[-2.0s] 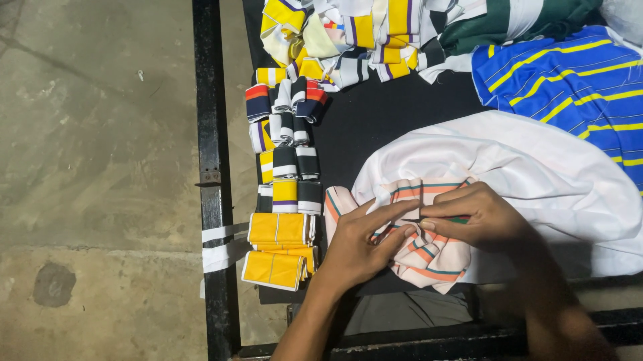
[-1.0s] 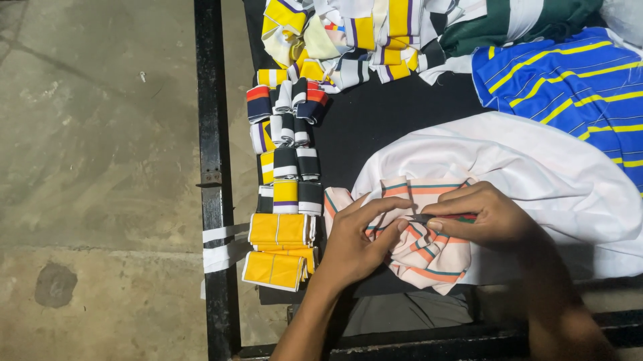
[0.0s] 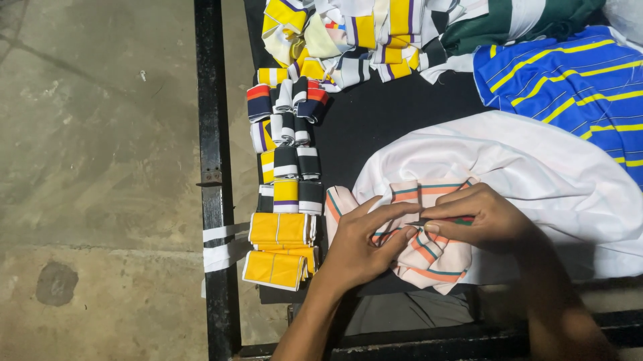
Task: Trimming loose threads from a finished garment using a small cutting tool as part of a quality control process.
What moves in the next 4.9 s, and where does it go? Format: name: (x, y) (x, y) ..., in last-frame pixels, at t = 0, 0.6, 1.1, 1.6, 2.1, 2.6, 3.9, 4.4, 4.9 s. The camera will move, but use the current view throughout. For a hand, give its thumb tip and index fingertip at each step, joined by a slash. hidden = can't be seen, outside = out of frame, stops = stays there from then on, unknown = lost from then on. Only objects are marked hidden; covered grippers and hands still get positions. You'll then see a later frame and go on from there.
left hand: (416, 233)/(420, 209) (413, 232)/(417, 207) (415, 227)/(425, 207) (417, 229)/(427, 205) (417, 228)/(425, 205) (415, 230)/(422, 201) (402, 218)/(406, 191) (387, 218)/(408, 200) (384, 209)/(374, 212)
right hand: (428, 226)/(419, 221) (426, 227)/(416, 218) (425, 223)/(403, 217) (427, 225)/(410, 221) (427, 223)/(407, 219) (429, 222)/(409, 219) (429, 229)/(417, 225) (436, 226)/(424, 215) (434, 226)/(423, 216)

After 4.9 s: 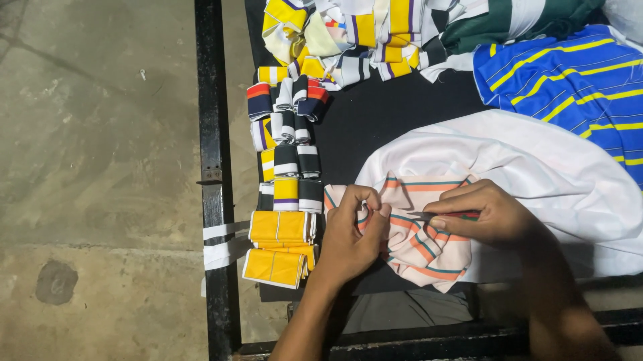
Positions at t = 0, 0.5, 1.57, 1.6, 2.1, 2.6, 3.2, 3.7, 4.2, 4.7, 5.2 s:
left hand: (384, 207)/(374, 210) (393, 211)/(399, 193) (409, 226)/(411, 196) (409, 225)/(411, 196) (410, 225)/(411, 195) (412, 229)/(413, 199) (412, 228)/(416, 197) (415, 231)/(418, 198) (414, 226)/(418, 192) (391, 204)/(400, 173) (369, 206)/(400, 194)
right hand: (434, 225)/(423, 215) (434, 225)/(422, 216) (428, 225)/(418, 216) (427, 225)/(418, 215) (426, 222)/(419, 218) (421, 223)/(417, 221) (420, 223)/(400, 216) (420, 224)/(401, 219) (424, 219)/(405, 211) (428, 216)/(407, 207) (427, 214)/(406, 204)

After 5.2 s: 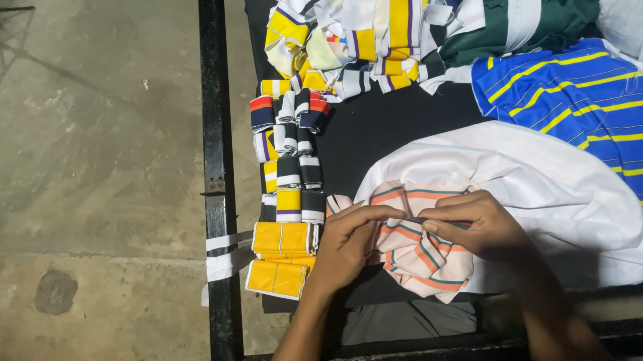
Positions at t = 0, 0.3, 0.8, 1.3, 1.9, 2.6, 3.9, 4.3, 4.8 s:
left hand: (372, 218)/(402, 206) (399, 226)/(400, 212) (402, 226)/(403, 205) (400, 223)/(401, 204) (403, 225)/(401, 205) (403, 227)/(405, 204) (404, 227)/(404, 204) (406, 227)/(408, 206) (400, 225)/(402, 202)

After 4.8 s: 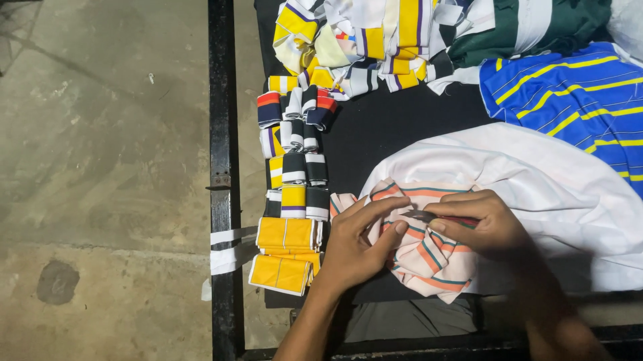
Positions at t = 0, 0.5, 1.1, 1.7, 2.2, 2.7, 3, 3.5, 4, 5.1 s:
peach striped garment: (431, 253) (430, 249) (434, 240) (453, 232) (426, 237) (429, 241) (432, 242) (433, 247) (434, 251) (433, 252)
small green-handled thread snips: (444, 219) (460, 215) (522, 210) (605, 200) (489, 209) (460, 201) (450, 204) (450, 208) (456, 222) (445, 229)
left hand: (404, 223)/(407, 200) (407, 232)/(414, 206) (408, 229)/(400, 190) (406, 219)/(398, 213) (369, 207)/(361, 161) (387, 212)/(379, 165) (398, 224)/(399, 224) (412, 231)/(419, 218) (409, 226)/(410, 207) (411, 230)/(417, 204)
right hand: (431, 224)/(414, 210) (459, 217)/(426, 215) (532, 210)/(496, 206) (624, 204)/(574, 201) (495, 211)/(464, 204) (465, 208)/(447, 197) (455, 210)/(440, 200) (454, 215)/(439, 204) (445, 234)/(435, 217) (437, 237)/(427, 222)

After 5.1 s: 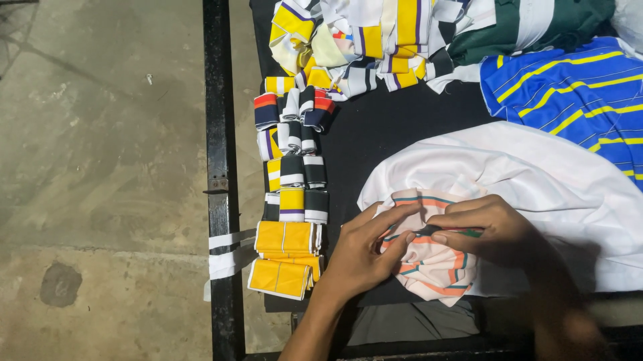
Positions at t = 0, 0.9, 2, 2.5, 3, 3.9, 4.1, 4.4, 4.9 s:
left hand: (412, 234)/(417, 207) (412, 237)/(419, 211) (415, 238)/(421, 209) (416, 242)/(423, 211) (417, 242)/(421, 211) (419, 245)/(425, 212) stops
right hand: (438, 240)/(428, 224) (440, 240)/(428, 224) (434, 237)/(431, 233) (429, 238)/(433, 242) (429, 238)/(430, 239) (426, 239)/(449, 247) (428, 240)/(454, 247) (426, 240)/(445, 250) (428, 240)/(446, 249)

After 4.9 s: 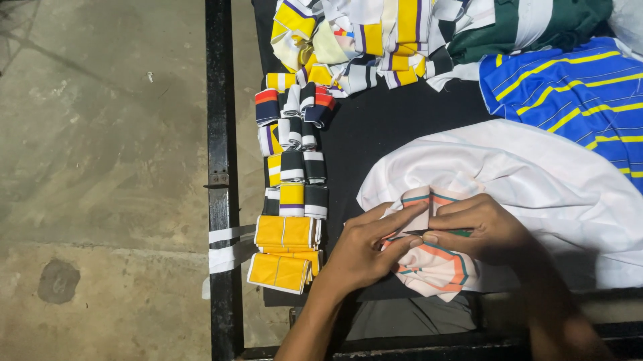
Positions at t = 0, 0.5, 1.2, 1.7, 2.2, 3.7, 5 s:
left hand: (417, 241)/(424, 203) (420, 242)/(424, 202) (423, 246)/(426, 204) (411, 235)/(422, 207) (410, 234)/(417, 222) (416, 239)/(420, 218) (418, 241)/(423, 218)
right hand: (427, 236)/(444, 244) (424, 237)/(445, 244) (425, 237)/(446, 245) (436, 234)/(425, 228) (438, 233)/(433, 235) (435, 237)/(423, 232) (424, 236)/(422, 238)

